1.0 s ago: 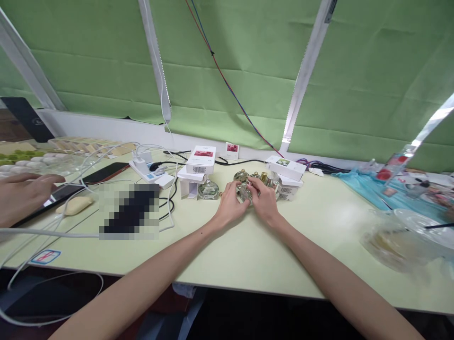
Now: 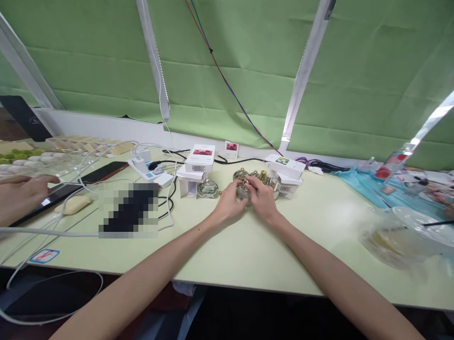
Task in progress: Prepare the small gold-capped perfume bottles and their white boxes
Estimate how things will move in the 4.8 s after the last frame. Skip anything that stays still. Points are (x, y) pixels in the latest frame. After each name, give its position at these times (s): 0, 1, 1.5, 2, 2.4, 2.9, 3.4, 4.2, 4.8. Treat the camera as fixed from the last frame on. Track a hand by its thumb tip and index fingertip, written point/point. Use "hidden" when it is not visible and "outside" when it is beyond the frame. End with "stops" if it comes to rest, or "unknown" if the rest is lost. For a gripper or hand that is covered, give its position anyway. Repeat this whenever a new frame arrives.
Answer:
left hand: (245, 199)/(245, 184) (245, 196)/(241, 189) (246, 195)/(241, 191) (245, 196)/(242, 194) (245, 195)/(240, 196) (243, 195)/(237, 197) (243, 195)/(237, 197) (242, 194)/(241, 194) (248, 200)/(245, 198)
right hand: (249, 185)/(243, 178) (246, 186)/(241, 179) (245, 186)/(240, 179) (246, 186)/(240, 179) (246, 186)/(241, 179) (245, 186)/(240, 179) (244, 186)/(242, 179) (244, 185)/(244, 179) (260, 177)/(256, 187)

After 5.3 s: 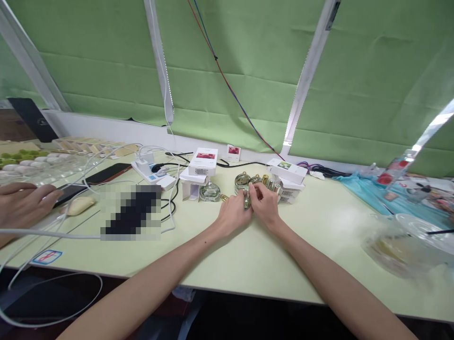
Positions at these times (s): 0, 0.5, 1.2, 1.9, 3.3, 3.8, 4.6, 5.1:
clear glass perfume bottle: (246, 199) (246, 199) (246, 201) (246, 196) (246, 191) (246, 191) (247, 190) (242, 183)
left hand: (250, 204)/(247, 199) (250, 209)/(245, 193) (251, 212)/(249, 195) (251, 209)/(244, 191) (244, 205)/(244, 187) (243, 205)/(244, 187) (245, 208)/(244, 186) (241, 204)/(240, 181)
right hand: (251, 185)/(250, 194) (245, 189)/(247, 192) (249, 187)/(247, 186) (264, 181)/(259, 188) (244, 195)/(245, 184) (245, 197)/(244, 182) (249, 201)/(244, 184) (246, 193)/(239, 176)

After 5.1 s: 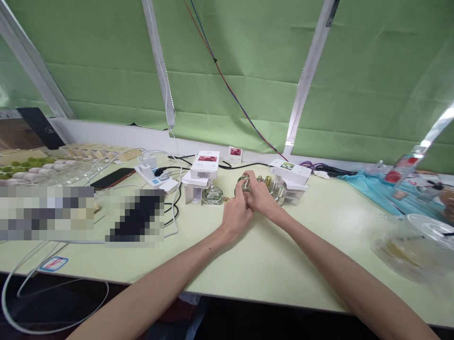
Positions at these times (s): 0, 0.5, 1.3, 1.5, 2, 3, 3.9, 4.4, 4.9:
clear glass perfume bottle: (245, 185) (232, 183) (225, 186) stops
left hand: (244, 207)/(243, 183) (254, 207)/(257, 191) (255, 213)/(262, 198) (254, 213)/(262, 198) (258, 210)/(262, 194) (241, 200)/(245, 199) (247, 204)/(251, 202) (248, 205)/(252, 204) (249, 206)/(252, 206)
right hand: (249, 195)/(242, 177) (236, 184)/(233, 172) (226, 190)/(221, 175) (224, 189)/(221, 176) (226, 178)/(229, 167) (252, 191)/(252, 199) (258, 179)/(255, 178) (260, 183)/(253, 179) (254, 188)/(251, 178)

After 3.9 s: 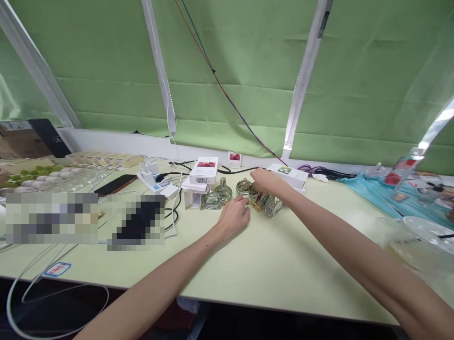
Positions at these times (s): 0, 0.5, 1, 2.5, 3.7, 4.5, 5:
left hand: (245, 209)/(250, 206) (247, 210)/(250, 208) (247, 210)/(250, 211) (250, 215)/(253, 218) (259, 225)/(256, 234) (249, 216)/(252, 216) (251, 221)/(255, 220)
right hand: (256, 183)/(254, 183) (258, 187)/(252, 183) (252, 192)/(249, 183) (249, 201)/(254, 195) (253, 200)/(255, 193) (250, 191)/(245, 181) (215, 202)/(219, 195)

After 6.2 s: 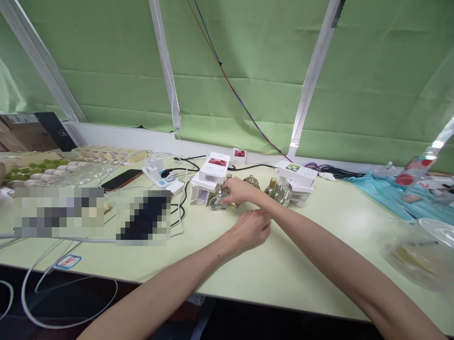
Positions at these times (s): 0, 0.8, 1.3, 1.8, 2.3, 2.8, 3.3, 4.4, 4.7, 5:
white box with red picture: (215, 167) (208, 166) stops
right hand: (222, 204)/(223, 196) (215, 206)/(220, 193) (211, 204)/(218, 192) (205, 203)/(213, 188) (206, 203)/(214, 189) (213, 202)/(221, 191) (230, 207)/(222, 198) (237, 189)/(233, 184) (268, 183)/(267, 174) (275, 186)/(272, 180)

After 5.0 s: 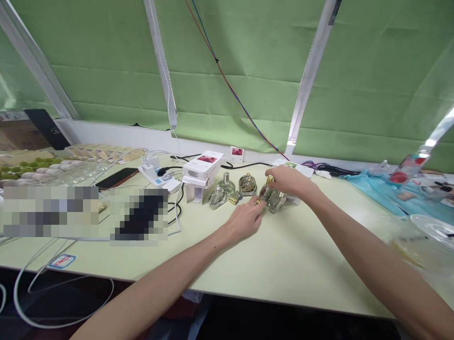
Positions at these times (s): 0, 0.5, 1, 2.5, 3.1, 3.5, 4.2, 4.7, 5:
gold-capped glass perfume bottle: (268, 187) (267, 188) (265, 189) (265, 190) (263, 190) (262, 190) (263, 192) (263, 196) (263, 196)
left hand: (258, 214)/(266, 207) (263, 217)/(270, 211) (267, 220)/(277, 217) (249, 209)/(255, 201) (249, 209)/(254, 203) (249, 209)/(255, 203) (250, 209)/(254, 206) (251, 215)/(256, 218) (253, 216)/(256, 221)
right hand: (271, 185)/(268, 178) (269, 183)/(266, 180) (267, 181)/(265, 181) (270, 185)/(264, 175) (267, 182)/(267, 180) (266, 181)/(264, 180) (269, 181)/(264, 183) (254, 174)/(250, 171) (248, 177)/(249, 178)

